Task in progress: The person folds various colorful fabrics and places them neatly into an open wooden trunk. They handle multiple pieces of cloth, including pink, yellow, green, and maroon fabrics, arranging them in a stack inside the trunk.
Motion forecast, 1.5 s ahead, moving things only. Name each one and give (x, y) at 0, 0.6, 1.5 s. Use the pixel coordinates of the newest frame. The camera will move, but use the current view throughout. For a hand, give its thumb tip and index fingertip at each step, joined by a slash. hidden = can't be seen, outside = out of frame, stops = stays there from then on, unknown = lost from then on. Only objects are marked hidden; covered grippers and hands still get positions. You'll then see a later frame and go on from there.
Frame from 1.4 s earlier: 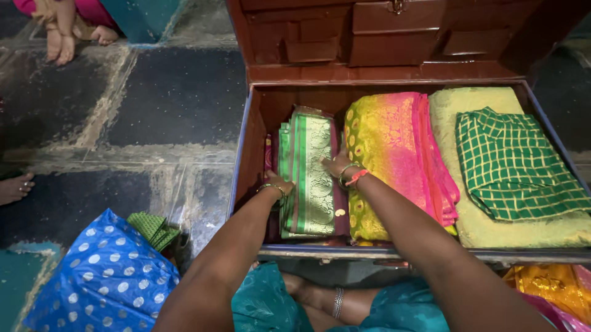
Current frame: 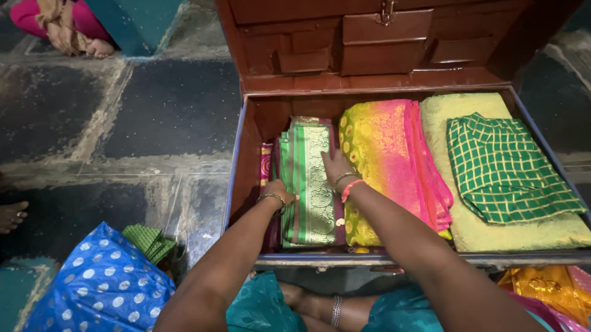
left hand: (298, 198)/(281, 192) (299, 193)/(279, 174) (307, 195)/(284, 172)
right hand: (329, 179)/(320, 150) (322, 184)/(326, 149) (352, 141)/(377, 119)

